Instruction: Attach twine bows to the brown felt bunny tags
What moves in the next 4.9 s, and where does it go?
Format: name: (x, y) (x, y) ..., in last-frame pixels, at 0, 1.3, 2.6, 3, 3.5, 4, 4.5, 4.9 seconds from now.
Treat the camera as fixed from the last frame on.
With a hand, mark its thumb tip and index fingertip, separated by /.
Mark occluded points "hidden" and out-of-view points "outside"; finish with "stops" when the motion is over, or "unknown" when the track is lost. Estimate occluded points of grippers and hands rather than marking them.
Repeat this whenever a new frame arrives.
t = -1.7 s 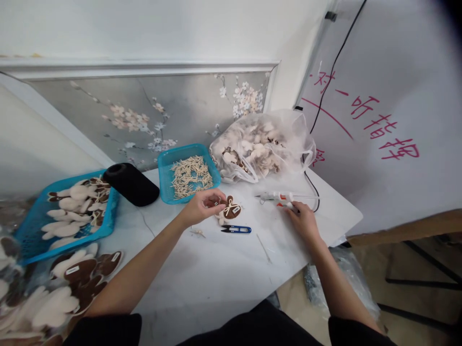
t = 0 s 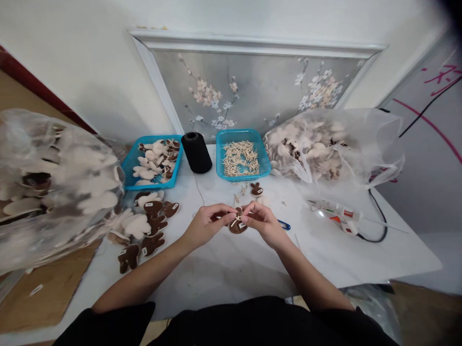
white hot glue gun: (341, 215) (341, 215) (341, 215) (341, 215) (338, 217) (292, 227) (288, 226) (289, 227)
brown felt bunny tag with bow: (238, 221) (291, 149) (292, 198) stops
brown felt bunny tag: (256, 189) (256, 189) (254, 206) (244, 218) (247, 217) (248, 219) stops
left hand: (236, 216)/(238, 214) (296, 137)/(293, 137) (251, 215)/(257, 213) (246, 225)/(244, 213) (246, 221)/(243, 217) (247, 223)/(244, 221) stops
right hand: (243, 217)/(246, 217) (277, 208)/(274, 225) (298, 212)/(304, 206) (312, 219)/(312, 223) (330, 225)/(336, 231) (279, 233)/(291, 247) (279, 234)/(293, 250) (280, 234)/(294, 251)

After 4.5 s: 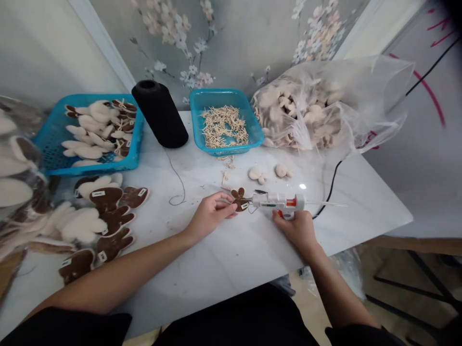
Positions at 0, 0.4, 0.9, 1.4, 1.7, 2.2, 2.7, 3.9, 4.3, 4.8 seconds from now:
white hot glue gun: (284, 202) (284, 202) (289, 203) (338, 188) stops
brown felt bunny tag: (240, 200) (241, 201) (239, 200) (241, 209) (226, 219) (213, 210) (210, 209) (213, 220) (213, 222) (219, 216)
small twine bow: (224, 177) (224, 177) (224, 177) (224, 177) (224, 177) (223, 176) (223, 177) (216, 214) (215, 215) (222, 214)
left hand: (239, 205)/(233, 204) (239, 205)/(234, 203) (238, 204)/(233, 203) (239, 211)/(234, 209) (225, 218)/(221, 216) (211, 210)/(209, 209) (211, 210)/(210, 207) (215, 215)/(219, 212) (216, 215)/(218, 213) (220, 204)/(219, 206)
right hand: (274, 212)/(291, 227) (275, 212)/(292, 228) (282, 210)/(291, 222) (325, 193)/(338, 199) (320, 202)/(335, 201) (225, 178)/(224, 177) (226, 177)/(226, 180) (222, 214)/(221, 216) (220, 216)/(220, 218) (279, 172)/(278, 170)

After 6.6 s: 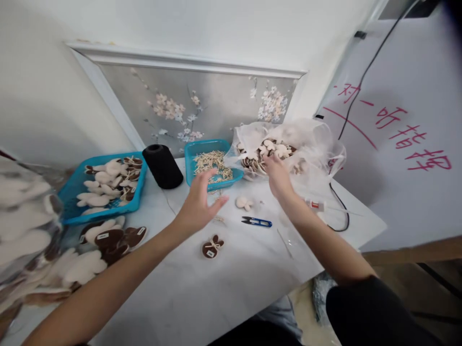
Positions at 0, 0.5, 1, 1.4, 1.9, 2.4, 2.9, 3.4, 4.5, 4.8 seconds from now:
blue thread snips: (257, 222) (257, 222) (257, 222) (257, 222) (257, 222) (257, 222) (257, 222) (257, 219) (236, 251) (236, 252)
brown felt bunny tag: (212, 247) (214, 228) (221, 228) (219, 222) (217, 224) (222, 231) (224, 233) (225, 242) (222, 263) (223, 264)
small twine bow: (214, 245) (217, 227) (222, 226) (219, 222) (217, 224) (222, 229) (222, 232) (223, 239) (221, 259) (221, 259)
left hand: (226, 197)/(218, 174) (224, 234)/(220, 233) (225, 233)/(224, 233) (221, 229)/(215, 233) (221, 232)/(222, 238) (221, 231)/(219, 221) (223, 236)/(223, 225) (224, 243)/(228, 237) (221, 261)/(231, 257) (221, 262)/(231, 256)
right hand: (261, 159)/(262, 154) (222, 218)/(217, 213) (223, 223)/(221, 220) (224, 222)/(221, 216) (223, 224)/(218, 220) (225, 226)/(220, 223) (243, 223)/(245, 216) (259, 223)/(262, 220) (250, 255)/(239, 245) (250, 256)/(238, 246)

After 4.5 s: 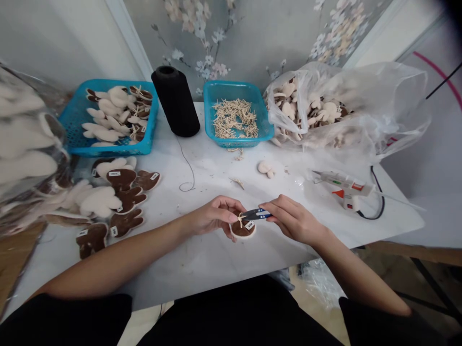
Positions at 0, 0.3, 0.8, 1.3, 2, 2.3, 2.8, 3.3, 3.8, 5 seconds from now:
blue thread snips: (256, 214) (255, 215) (260, 210) (266, 185) (272, 186) stops
brown felt bunny tag: (243, 225) (243, 226) (243, 225) (237, 212) (242, 217) (242, 199) (274, 164) (298, 163) (302, 172) hidden
small twine bow: (240, 219) (240, 220) (241, 219) (236, 210) (241, 217) (242, 201) (267, 185) (296, 167) (300, 173) hidden
left hand: (238, 221)/(248, 218) (238, 221)/(248, 218) (239, 221)/(248, 217) (237, 216)/(241, 206) (239, 218)/(240, 220) (239, 196)/(238, 201) (274, 160)/(268, 167) (291, 157)/(285, 167) (300, 158)/(292, 165) (255, 166)/(268, 159)
right hand: (270, 220)/(259, 208) (269, 221)/(257, 209) (272, 214)/(263, 203) (270, 190)/(265, 182) (258, 199)/(252, 185) (246, 193)/(235, 189) (279, 167)/(267, 178) (301, 169)/(292, 176) (330, 175)/(295, 159) (334, 205)/(344, 218)

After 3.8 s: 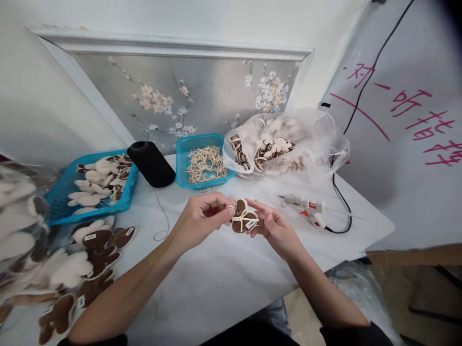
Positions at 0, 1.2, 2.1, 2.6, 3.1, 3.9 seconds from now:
white hot glue gun: (308, 207) (308, 207) (260, 217) (258, 219) (258, 221) hidden
brown felt bunny tag: hidden (232, 204) (217, 223) stops
left hand: (235, 209)/(232, 214) (227, 207)/(238, 198) (220, 226)/(220, 217) stops
right hand: (266, 216)/(245, 203) (303, 233)/(317, 245) (258, 225)/(266, 232) (260, 228)/(270, 238) (260, 230)/(270, 238) unknown

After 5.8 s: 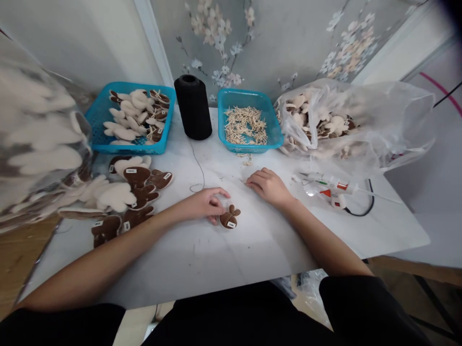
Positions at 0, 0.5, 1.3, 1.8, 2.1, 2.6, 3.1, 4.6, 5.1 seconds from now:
small twine bow: (247, 185) (245, 194) (247, 203) (242, 206) (240, 204) (241, 201) (241, 203) (233, 212) (235, 215)
left hand: (229, 212)/(230, 201) (237, 200)/(238, 186) (246, 213)/(240, 200) (242, 212)/(239, 213) (235, 209)/(236, 212) (239, 216)/(238, 211) (240, 216)/(231, 214) (236, 226)/(222, 211) (236, 230)/(225, 217)
right hand: (249, 184)/(247, 185) (248, 193)/(247, 195) (252, 203)/(250, 205) (247, 205)/(247, 206) (246, 205)/(244, 206) (245, 207)/(250, 209) (242, 211)/(246, 213) (240, 209)/(238, 210) (239, 214)/(237, 214)

